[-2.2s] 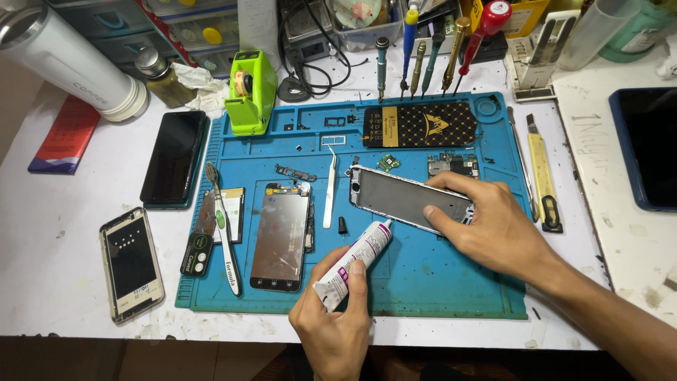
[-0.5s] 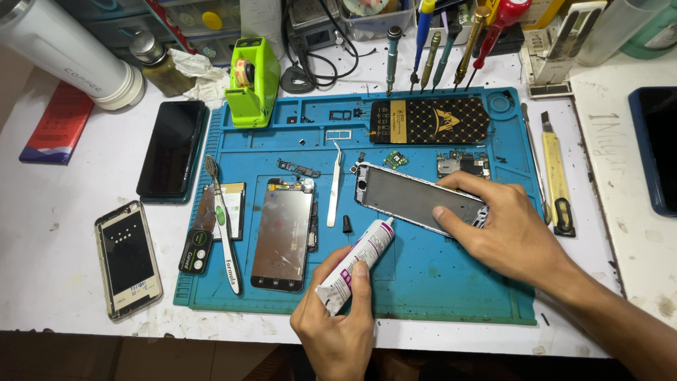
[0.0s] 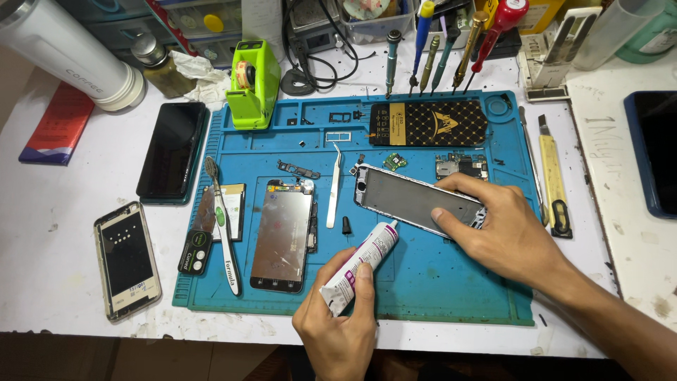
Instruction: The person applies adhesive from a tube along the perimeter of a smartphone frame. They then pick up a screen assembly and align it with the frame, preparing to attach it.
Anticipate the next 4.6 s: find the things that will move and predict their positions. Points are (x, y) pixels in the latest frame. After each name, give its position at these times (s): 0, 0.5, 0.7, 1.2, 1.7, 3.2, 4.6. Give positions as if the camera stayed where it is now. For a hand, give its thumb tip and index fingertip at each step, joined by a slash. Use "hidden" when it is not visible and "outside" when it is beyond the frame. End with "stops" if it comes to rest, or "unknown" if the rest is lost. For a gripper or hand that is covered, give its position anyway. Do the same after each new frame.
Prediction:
white and purple adhesive tube: (359, 267) (362, 268) (362, 268) (407, 289) (418, 286) (426, 282) (410, 275)
left hand: (365, 267)/(353, 252) (369, 270)/(356, 254) (373, 271)/(360, 256) (411, 291)/(396, 270) (424, 289)/(411, 271) (430, 289)/(417, 267) (414, 273)/(409, 264)
right hand: (436, 212)/(435, 197) (438, 212)/(435, 196) (436, 212)/(436, 194) (439, 209)/(433, 195) (445, 202)/(434, 202) stops

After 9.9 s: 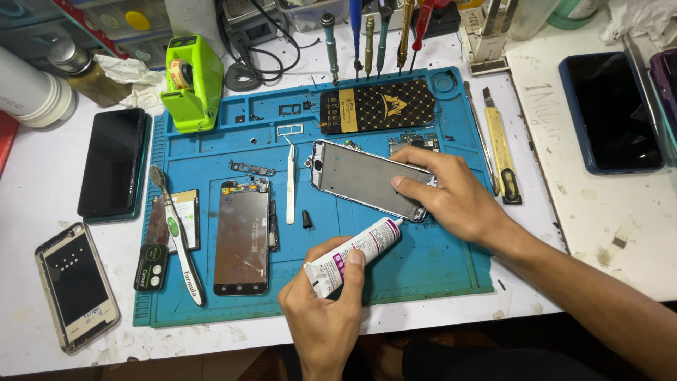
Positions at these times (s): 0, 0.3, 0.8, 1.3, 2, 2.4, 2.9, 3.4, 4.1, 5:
left hand: (358, 254)/(355, 247) (357, 253)/(352, 247) (349, 251)/(345, 245) (356, 254)/(350, 245) (352, 251)/(347, 245) (352, 250)/(347, 244) (351, 250)/(344, 243) (353, 250)/(347, 246) (348, 248)/(341, 242) (344, 248)/(341, 246)

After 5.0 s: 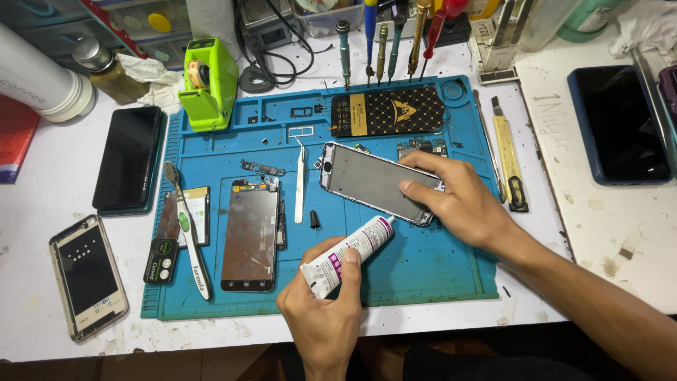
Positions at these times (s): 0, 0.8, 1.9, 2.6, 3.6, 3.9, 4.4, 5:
white and purple adhesive tube: (347, 256) (345, 257) (341, 256) (344, 256) (332, 253) (352, 261) (355, 259) (358, 257)
white smartphone frame with grey plate: (381, 184) (381, 185) (381, 183) (380, 184) (397, 140) (406, 128) (399, 133) (394, 135)
left hand: (350, 252)/(347, 250) (347, 252)/(342, 248) (344, 251)/(337, 247) (350, 252)/(345, 248) (332, 268)/(317, 244) (347, 265)/(343, 244) (357, 264)/(351, 245) (363, 263)/(355, 246)
right hand: (403, 184)/(396, 173) (402, 185)/(395, 174) (403, 183)/(397, 169) (402, 184)/(395, 175) (412, 169)/(405, 131) (419, 160)/(410, 112) (415, 170)/(402, 118) (410, 174)/(398, 120)

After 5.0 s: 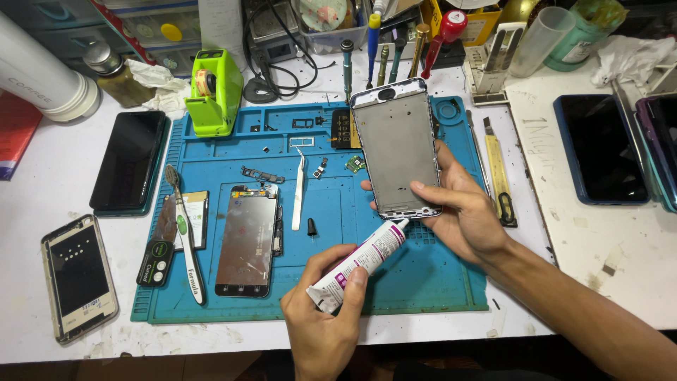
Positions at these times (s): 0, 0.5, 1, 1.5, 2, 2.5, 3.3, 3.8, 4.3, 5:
white and purple adhesive tube: (358, 265) (356, 264) (362, 262) (352, 263) (344, 263) (342, 262) (345, 260) stops
left hand: (362, 270)/(354, 253) (361, 269)/(355, 251) (364, 268)/(357, 250) (352, 265)/(348, 250) (347, 264)/(343, 251) (345, 261)/(340, 250) (345, 259)/(341, 249) (348, 260)/(343, 249) (354, 262)/(349, 249) (354, 264)/(346, 250)
right hand: (410, 186)/(399, 135) (406, 187)/(398, 137) (407, 188)/(399, 142) (408, 186)/(401, 140) (413, 185)/(406, 141) (412, 185)/(409, 149) (410, 186)/(414, 153) (410, 187)/(412, 159) (409, 186)/(407, 153) (410, 181)/(414, 149)

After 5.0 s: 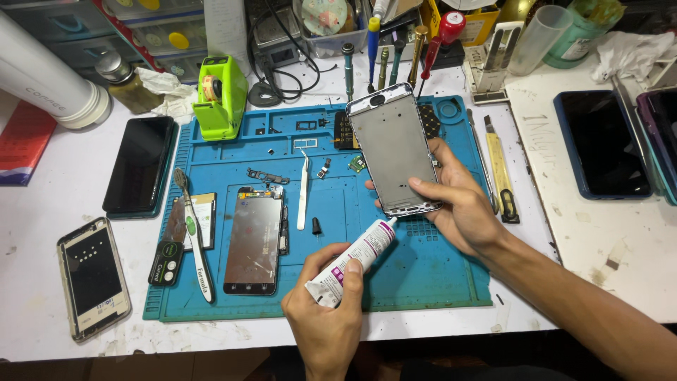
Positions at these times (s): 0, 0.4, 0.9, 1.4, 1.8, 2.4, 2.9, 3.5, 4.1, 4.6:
white and purple adhesive tube: (351, 262) (328, 252) (321, 246) (341, 241) (388, 231) (397, 218) (393, 213) (392, 208) (397, 202) (400, 202)
white smartphone frame with grey plate: (395, 150) (393, 160) (388, 191) (386, 200) stops
left hand: (354, 264)/(347, 250) (329, 268)/(312, 255) (312, 265)/(295, 222) (340, 256)/(335, 222) (362, 256)/(372, 241) (360, 180)/(372, 174) (344, 187)/(351, 182) (340, 178)/(340, 184) (282, 139)/(293, 177) (312, 174)/(275, 187)
right hand: (409, 181)/(412, 150) (407, 177)/(406, 158) (406, 188)/(393, 176) (398, 186)/(398, 165) (386, 236)/(365, 219) (401, 208)/(374, 213) (387, 209)/(372, 213) (382, 212)/(375, 203) (387, 205)/(374, 192) (388, 209)/(383, 185)

